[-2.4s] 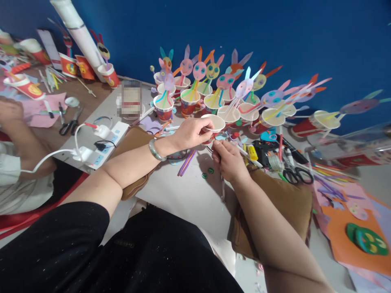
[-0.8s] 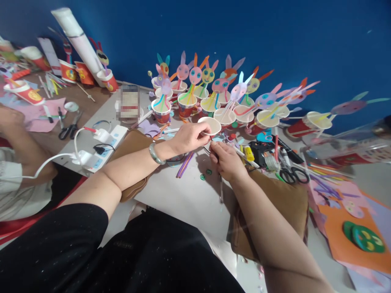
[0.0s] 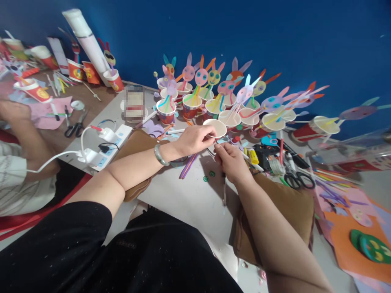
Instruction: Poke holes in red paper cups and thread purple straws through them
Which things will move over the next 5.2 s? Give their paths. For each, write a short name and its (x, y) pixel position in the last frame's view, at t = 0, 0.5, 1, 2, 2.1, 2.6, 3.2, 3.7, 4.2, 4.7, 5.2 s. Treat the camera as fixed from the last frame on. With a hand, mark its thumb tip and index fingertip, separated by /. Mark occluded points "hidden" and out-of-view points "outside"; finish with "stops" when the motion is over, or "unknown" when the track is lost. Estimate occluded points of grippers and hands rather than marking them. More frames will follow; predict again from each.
red paper cup: (214, 132) (224, 125) (214, 128) stops
small dark snips: (218, 146) (225, 141) (223, 142) (224, 141) (225, 142) (226, 142) (225, 142) (223, 141) (226, 144) stops
left hand: (211, 139)/(213, 138) (218, 138)/(220, 120) (219, 143)/(217, 120) (220, 146)/(213, 120) (220, 147)/(214, 121) (219, 146)/(213, 120) (219, 147)/(214, 122) (219, 145)/(213, 119) stops
right hand: (213, 143)/(217, 154) (221, 140)/(222, 149) (221, 141)/(221, 151) (220, 142)/(224, 148) (219, 142)/(222, 149) (220, 142)/(222, 148) (223, 138)/(220, 149) (220, 142)/(222, 147) (220, 140)/(219, 144) (218, 143)/(225, 146) (222, 139)/(223, 146)

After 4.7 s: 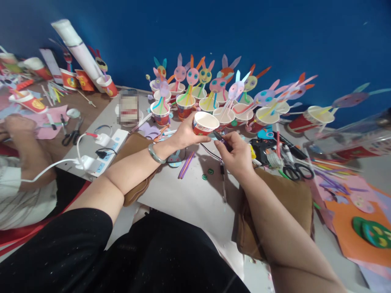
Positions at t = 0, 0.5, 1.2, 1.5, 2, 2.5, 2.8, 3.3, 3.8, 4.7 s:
left hand: (214, 141)/(206, 116) (215, 141)/(206, 117) (214, 141)/(205, 117) (213, 141)/(205, 117) (214, 142)/(206, 117) (215, 142)/(206, 117) (215, 142)/(206, 117) (212, 134)/(200, 113) (215, 132)/(207, 118) (214, 140)/(206, 112)

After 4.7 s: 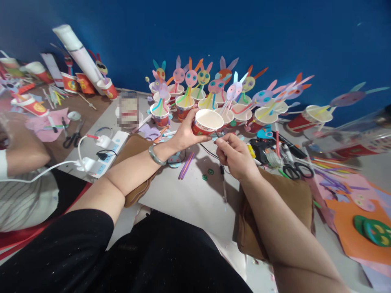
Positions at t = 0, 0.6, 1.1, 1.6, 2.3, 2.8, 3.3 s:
red paper cup: (208, 125) (206, 124) (205, 124) (212, 131) (227, 125) (226, 125) (223, 127)
small dark snips: (221, 138) (222, 140) (226, 136) (231, 136) (239, 136) (237, 136) (233, 137)
left hand: (214, 140)/(205, 113) (212, 136)/(204, 112) (213, 127)/(208, 117) (217, 133)/(213, 126) (198, 124)/(198, 126) (208, 117)/(204, 127) (209, 122)/(204, 119)

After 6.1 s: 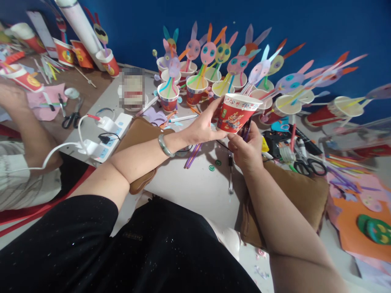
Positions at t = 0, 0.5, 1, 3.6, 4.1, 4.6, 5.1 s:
red paper cup: (237, 114) (237, 114) (236, 114) (234, 115) (231, 118) (229, 120) (228, 121)
small dark snips: hidden hidden hidden (245, 132) (240, 134) stops
left hand: (228, 129)/(226, 89) (228, 129)/(226, 89) (230, 130)/(225, 86) (227, 130)/(228, 84) (230, 121)/(226, 80) (228, 117)/(227, 90) (225, 117)/(224, 113)

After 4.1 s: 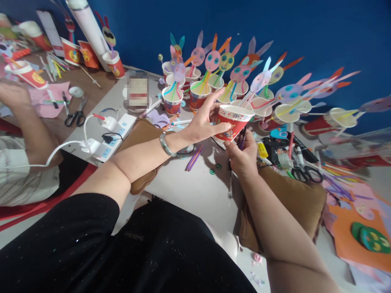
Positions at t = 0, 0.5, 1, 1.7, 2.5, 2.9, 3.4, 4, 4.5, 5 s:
red paper cup: (233, 124) (231, 125) (230, 126) (230, 137) (225, 138) (234, 125) (240, 123) (237, 127) (239, 128) (235, 130)
small dark snips: (241, 139) (239, 140) (239, 140) (273, 127) (264, 136) (267, 133) (265, 138) (269, 147) (271, 142) (267, 137)
left hand: (232, 126)/(230, 87) (230, 123)/(230, 96) (228, 122)/(227, 118) (227, 122)/(216, 121) (226, 129)/(229, 120) (234, 124)/(229, 113) (234, 132)/(242, 113) (238, 144)/(236, 113) (233, 144)/(241, 115) (232, 128)/(241, 119)
right hand: (223, 140)/(232, 129) (219, 142)/(230, 133) (220, 141)/(229, 132) (251, 133)/(249, 125) (242, 140)/(245, 138) (247, 138)/(249, 136) (249, 136)/(251, 134) (248, 136)/(258, 127) (254, 136)/(256, 131) (254, 132)/(254, 129)

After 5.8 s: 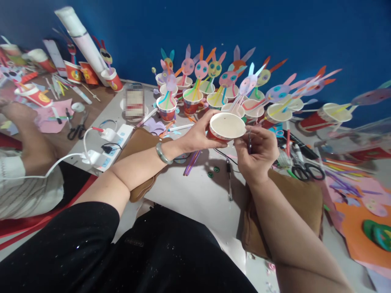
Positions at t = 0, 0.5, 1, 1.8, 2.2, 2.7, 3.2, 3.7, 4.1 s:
red paper cup: (225, 129) (227, 129) (224, 126) (223, 119) (223, 121) stops
small dark snips: (250, 142) (250, 142) (249, 139) (242, 145) (222, 143) (225, 139) stops
left hand: (227, 148)/(227, 115) (226, 146)/(225, 116) (224, 142)/(222, 113) (222, 135)/(220, 107) (223, 135)/(221, 110) (220, 137)/(220, 111) (223, 141)/(223, 111) stops
right hand: (234, 138)/(242, 129) (238, 138)/(239, 133) (237, 137)/(238, 140) (231, 143)/(235, 141) (220, 146)/(219, 147) (223, 142)/(223, 147) stops

